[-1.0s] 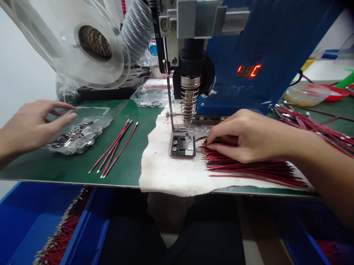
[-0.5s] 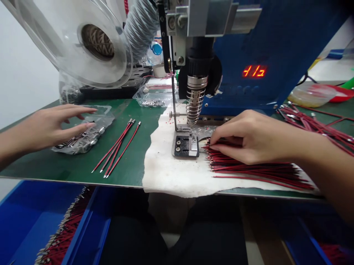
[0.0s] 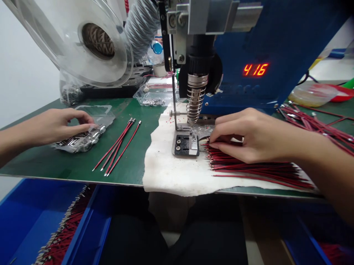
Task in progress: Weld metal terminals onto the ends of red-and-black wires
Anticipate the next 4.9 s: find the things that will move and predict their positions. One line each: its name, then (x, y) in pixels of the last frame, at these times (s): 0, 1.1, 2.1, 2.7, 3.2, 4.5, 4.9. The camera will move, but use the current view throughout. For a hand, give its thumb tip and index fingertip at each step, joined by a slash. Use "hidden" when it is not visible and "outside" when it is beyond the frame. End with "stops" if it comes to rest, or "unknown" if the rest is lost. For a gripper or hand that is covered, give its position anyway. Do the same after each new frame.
small metal terminal: hidden (124, 124) (186, 130) (188, 130) stops
left hand: (95, 126)/(93, 129) (130, 128)/(126, 134) (192, 128)/(182, 134) stops
right hand: (216, 145)/(216, 152) (202, 132)/(212, 136) (196, 135)/(203, 141) (198, 135)/(205, 141) (199, 132)/(205, 140) stops

